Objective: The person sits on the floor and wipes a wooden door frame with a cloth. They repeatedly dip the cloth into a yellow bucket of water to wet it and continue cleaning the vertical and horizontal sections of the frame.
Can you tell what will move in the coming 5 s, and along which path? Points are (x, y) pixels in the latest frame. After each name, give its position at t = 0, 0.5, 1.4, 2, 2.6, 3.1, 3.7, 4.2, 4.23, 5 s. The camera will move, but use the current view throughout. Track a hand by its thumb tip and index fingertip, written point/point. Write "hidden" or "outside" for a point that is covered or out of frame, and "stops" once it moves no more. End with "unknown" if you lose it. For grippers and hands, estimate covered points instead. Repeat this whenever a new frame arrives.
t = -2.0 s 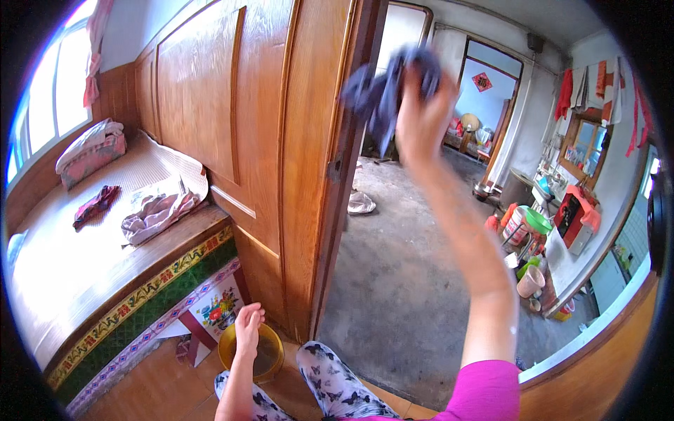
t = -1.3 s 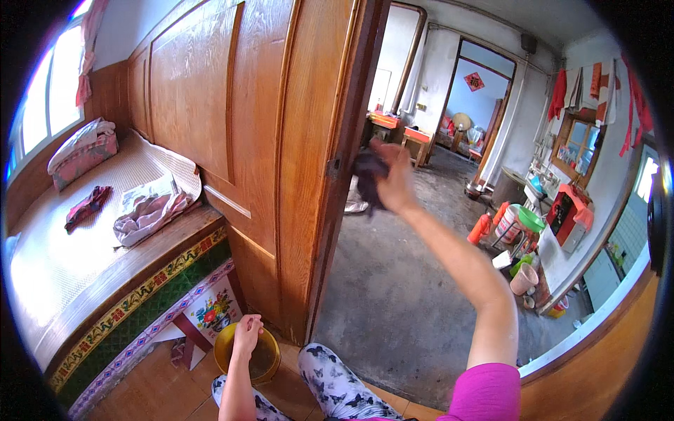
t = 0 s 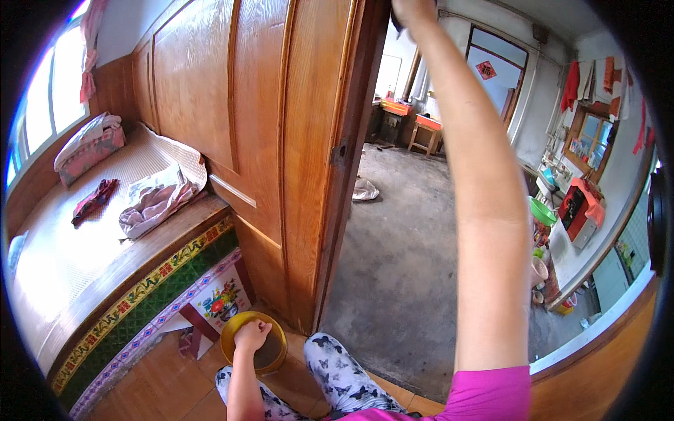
blue-purple cleaning cloth: (396, 18) (351, 193) (329, 258) (331, 226) (328, 192) (340, 225) (323, 236) (326, 224) (325, 232) (317, 235)
left hand: (270, 325)/(263, 328) (271, 325)/(264, 327) (264, 331)/(259, 333) (266, 335)/(259, 338) (264, 336)/(259, 338) (253, 329)/(243, 334) (259, 333)/(256, 328) (268, 338)/(262, 330) (269, 337)/(264, 329) (250, 332)/(247, 323)
right hand: outside (348, 210)/(352, 188) (332, 263)/(338, 249) (329, 242)/(331, 224) (325, 211)/(333, 187) (344, 230)/(355, 214) (329, 247)/(332, 229) (324, 232)/(336, 212) (324, 239)/(336, 221) (321, 238)/(329, 220)

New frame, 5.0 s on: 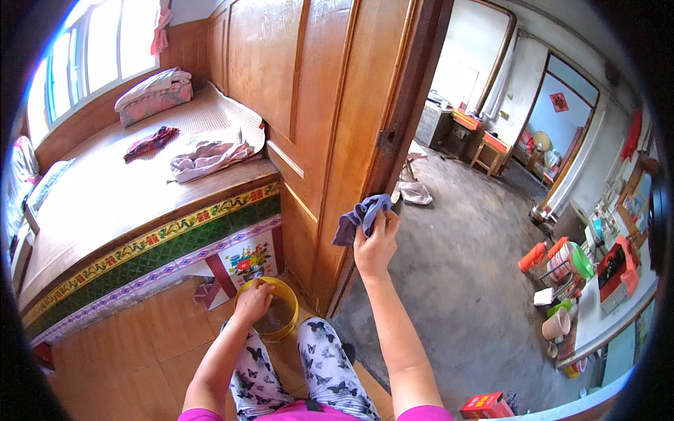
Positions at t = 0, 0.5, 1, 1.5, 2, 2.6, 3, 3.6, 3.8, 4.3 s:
blue-purple cleaning cloth: (361, 218) (369, 192) (421, 94) (374, 220) (372, 173) (357, 260) (357, 234) (354, 260) (348, 245) (357, 299)
left hand: (270, 295)/(271, 286) (265, 294)/(265, 291) (264, 298)/(263, 296) (266, 299)/(266, 297) (266, 301)/(266, 301) (266, 301)/(266, 298) (262, 301)/(262, 299) (267, 304)/(268, 302) stops
right hand: (364, 223)/(376, 207) (370, 198)/(385, 183) (431, 93)/(440, 83) (371, 227)/(381, 211) (375, 182)/(388, 166) (370, 263)/(372, 249) (357, 252)/(365, 231) (353, 266)/(364, 255) (348, 265)/(356, 248) (364, 295)/(370, 292)

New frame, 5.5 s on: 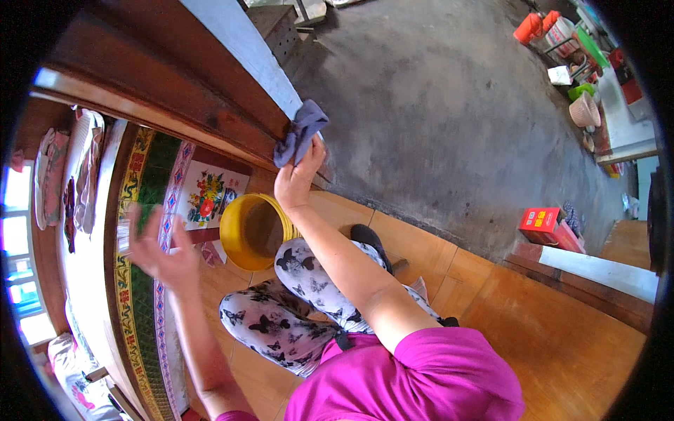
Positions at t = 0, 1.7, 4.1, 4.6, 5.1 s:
blue-purple cleaning cloth: (300, 133) (309, 167) (319, 182) (342, 167) (344, 194)
left hand: (174, 217)/(153, 217) (54, 129)/(51, 105) (71, 88)/(91, 45) (154, 90)/(101, 60) (216, 224)/(213, 213)
right hand: (290, 155)/(301, 131) (313, 169)/(319, 173) (317, 185)/(320, 186) (349, 155)/(355, 147) (347, 187)/(341, 190)

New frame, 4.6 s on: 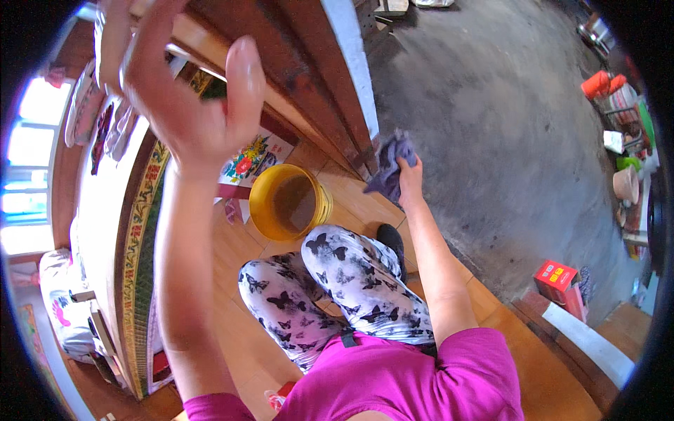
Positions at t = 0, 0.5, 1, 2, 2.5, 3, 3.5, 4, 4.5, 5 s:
blue-purple cleaning cloth: (391, 165) (381, 190) (375, 178) (379, 174) (368, 151) (273, 4) (341, 79) (347, 111) (255, 26) (312, 39)
left hand: (242, 39)/outside (256, 191)/(256, 180) (242, 194)/(243, 189) (233, 194)/(237, 190) (234, 184)/(238, 178) (241, 182)/(244, 175) (244, 177)/(247, 171) (246, 176)/(251, 171) stops
right hand: (400, 156)/(408, 150) (386, 185)/(379, 186) (384, 164)/(374, 164) (383, 156)/(376, 153) (379, 126)/(361, 132) (312, 54)/outside (360, 94)/(350, 57) (356, 130)/(352, 108) (297, 48)/outside (339, 51)/outside

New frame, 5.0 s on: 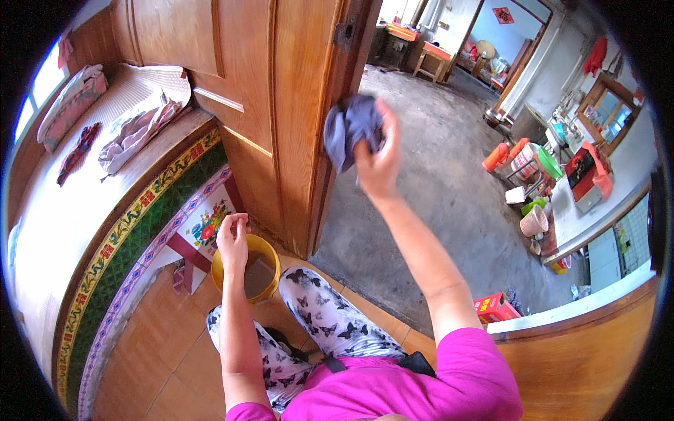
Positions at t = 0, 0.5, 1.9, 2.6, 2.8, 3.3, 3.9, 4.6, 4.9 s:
blue-purple cleaning cloth: (352, 128) (331, 122) (335, 190) (348, 128) (365, 92) (337, 136) (348, 63) outside outside
left hand: (242, 218)/(245, 216) (244, 218)/(247, 217) (321, 196)/(312, 179) (223, 230)/(225, 228) (221, 232)/(223, 232) (224, 234)/(226, 232) (227, 234)/(230, 233) stops
right hand: (358, 137)/(373, 104) (340, 137)/(340, 109) (356, 174)/(348, 175) (335, 140)/(336, 119) (352, 100)/(363, 79) (346, 137)/(342, 123) unknown

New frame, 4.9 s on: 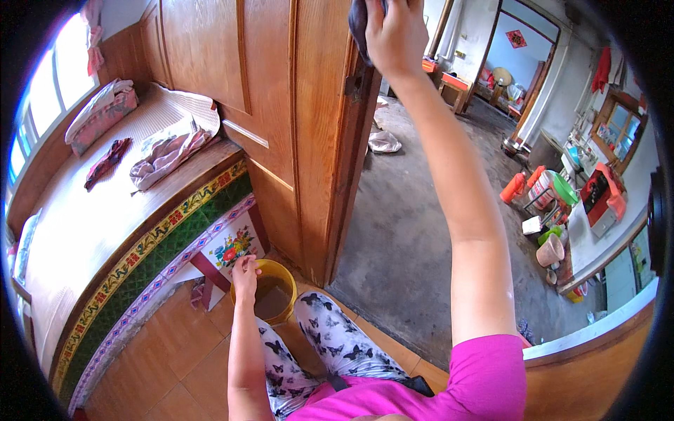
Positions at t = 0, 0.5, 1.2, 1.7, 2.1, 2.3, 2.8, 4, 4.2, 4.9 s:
blue-purple cleaning cloth: (360, 25) (352, 199) (353, 208) (365, 133) (345, 221) (367, 163) (356, 180) (359, 161) (346, 217) (383, 80)
right hand: outside (352, 204)/(354, 187) (352, 208)/(352, 197) (354, 139)/(362, 129) (343, 226)/(353, 209) (357, 168)/(363, 157) (352, 175)/(358, 168) (354, 163)/(361, 156) (345, 216)/(349, 209) (381, 70)/(402, 62)

